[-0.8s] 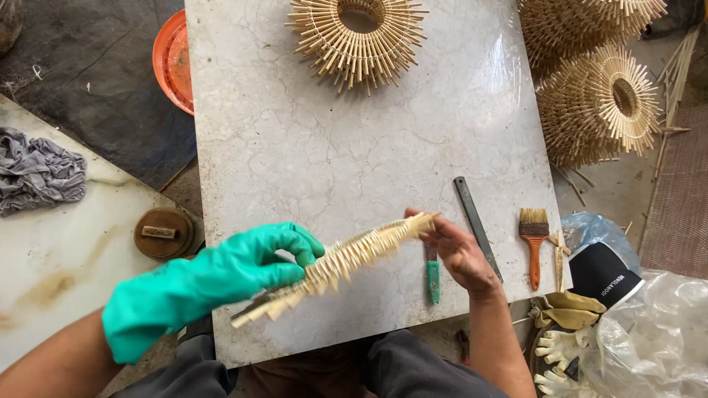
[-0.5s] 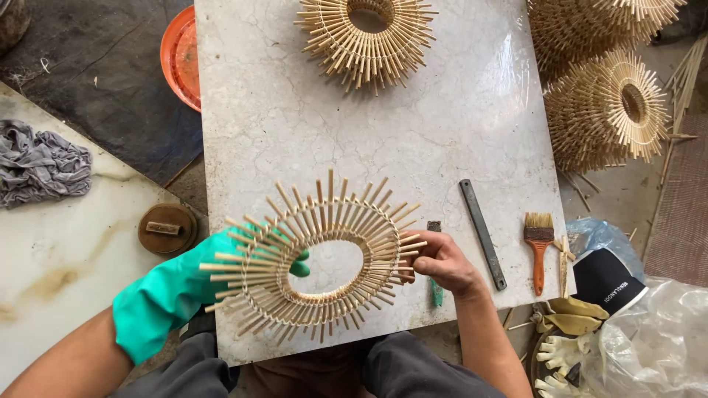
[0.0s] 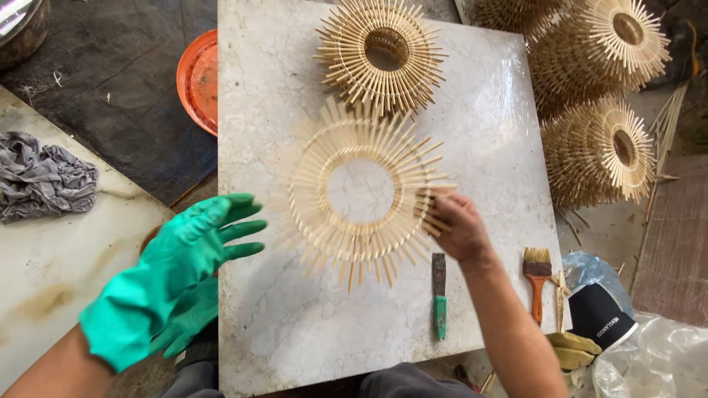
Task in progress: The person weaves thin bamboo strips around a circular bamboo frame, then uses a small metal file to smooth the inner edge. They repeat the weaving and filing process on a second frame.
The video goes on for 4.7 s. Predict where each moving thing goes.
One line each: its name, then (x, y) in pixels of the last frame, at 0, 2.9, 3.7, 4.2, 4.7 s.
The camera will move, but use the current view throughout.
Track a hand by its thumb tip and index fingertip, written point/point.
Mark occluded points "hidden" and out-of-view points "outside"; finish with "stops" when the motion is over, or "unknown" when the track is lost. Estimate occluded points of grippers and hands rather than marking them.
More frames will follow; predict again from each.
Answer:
round spoked bamboo frame: hidden (201, 160) (350, 217) stops
left hand: (223, 205)/(251, 201) (95, 225)/(77, 189) (354, 270)/(359, 240) (355, 262)/(361, 243) (355, 258)/(362, 239)
right hand: (440, 201)/(424, 195) (402, 298)/(388, 282) (372, 277)/(370, 278) (366, 280)/(364, 283) (364, 279)/(361, 280)

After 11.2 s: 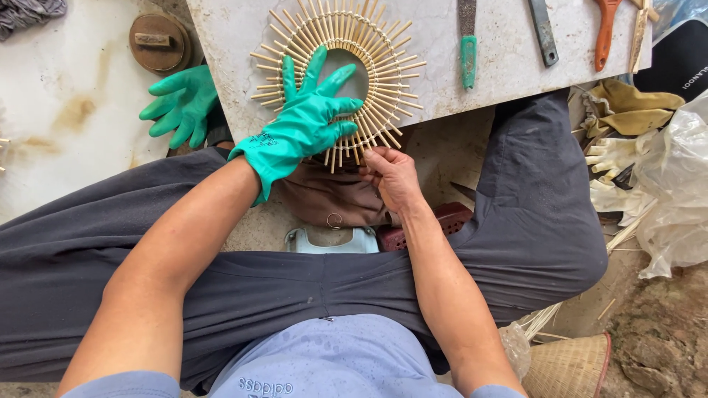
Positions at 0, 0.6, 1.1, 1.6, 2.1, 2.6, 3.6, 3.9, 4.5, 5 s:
left hand: (354, 133)/(358, 106) (351, 135)/(355, 114) (350, 133)/(352, 101) (341, 142)/(342, 125) (351, 138)/(354, 111) (355, 137)/(359, 109) (349, 140)/(354, 117) (357, 139)/(365, 109) (357, 141)/(361, 109) (349, 138)/(354, 118)
right hand: (369, 151)/(368, 154) (379, 140)/(377, 145) (374, 144)/(369, 146) (385, 145)/(380, 149) (375, 147)/(372, 155) (375, 146)/(370, 149) (382, 146)/(378, 149) (382, 146)/(377, 151) (388, 144)/(382, 148) (384, 143)/(378, 145)

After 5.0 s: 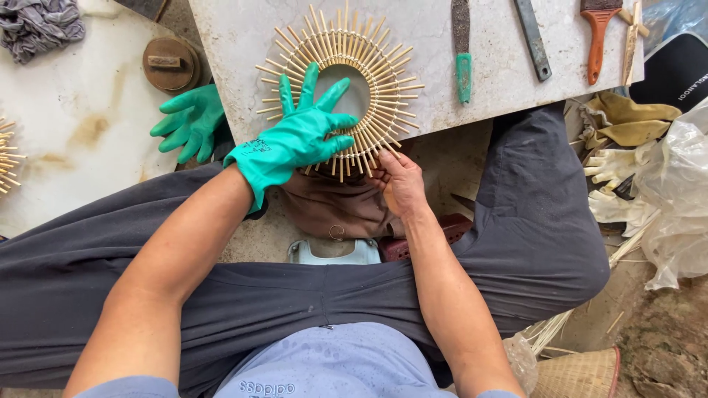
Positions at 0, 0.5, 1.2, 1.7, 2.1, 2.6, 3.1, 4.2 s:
right hand: (384, 151)/(378, 153) (384, 157)/(378, 160) (383, 156)/(379, 159) (371, 161)/(370, 162) (368, 163)/(369, 167) (372, 161)/(370, 165) (372, 164)/(372, 170) (377, 161)/(371, 165)

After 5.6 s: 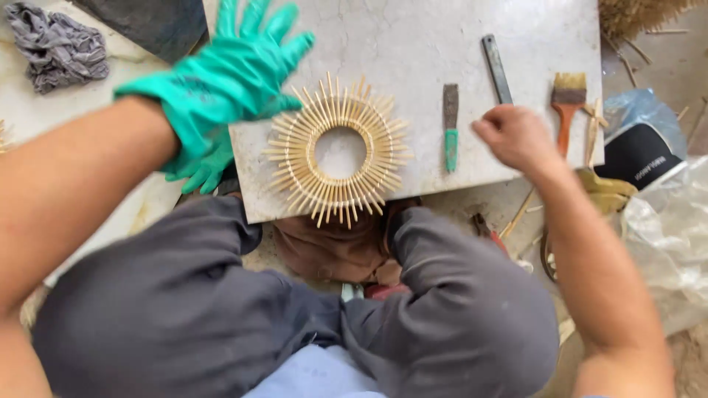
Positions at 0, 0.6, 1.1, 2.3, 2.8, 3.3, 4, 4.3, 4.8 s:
round spoked bamboo frame: (340, 151) (315, 146) (325, 153) (321, 159) stops
small green-handled metal file: (450, 128) (449, 107) (358, 171) (350, 164) (346, 164) (349, 162) (347, 164) (347, 165) (351, 161)
left hand: (296, 108)/(306, 32) (295, 136)/(271, 60) (307, 143)/(278, 58) (305, 147)/(274, 60) (305, 146)/(282, 62) (305, 145)/(281, 60) (295, 124)/(296, 94) (293, 113)/(296, 96) (286, 126)/(276, 80)
right hand: (474, 127)/(487, 121) (446, 106)/(445, 93) (343, 166)/(345, 161) (335, 155)/(336, 158) (330, 151)/(332, 161) (333, 151)/(335, 158) (333, 151)/(335, 157) stops

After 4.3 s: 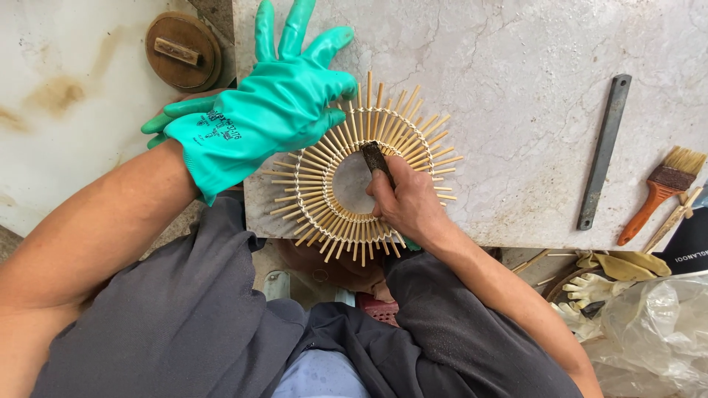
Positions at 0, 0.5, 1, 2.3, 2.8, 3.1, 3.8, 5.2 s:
left hand: (338, 118)/(346, 98) (327, 130)/(327, 72) (340, 153)/(342, 73) (345, 155)/(350, 62) (346, 156)/(353, 67) (348, 156)/(351, 75) (347, 158)/(349, 72) (350, 155)/(347, 57)

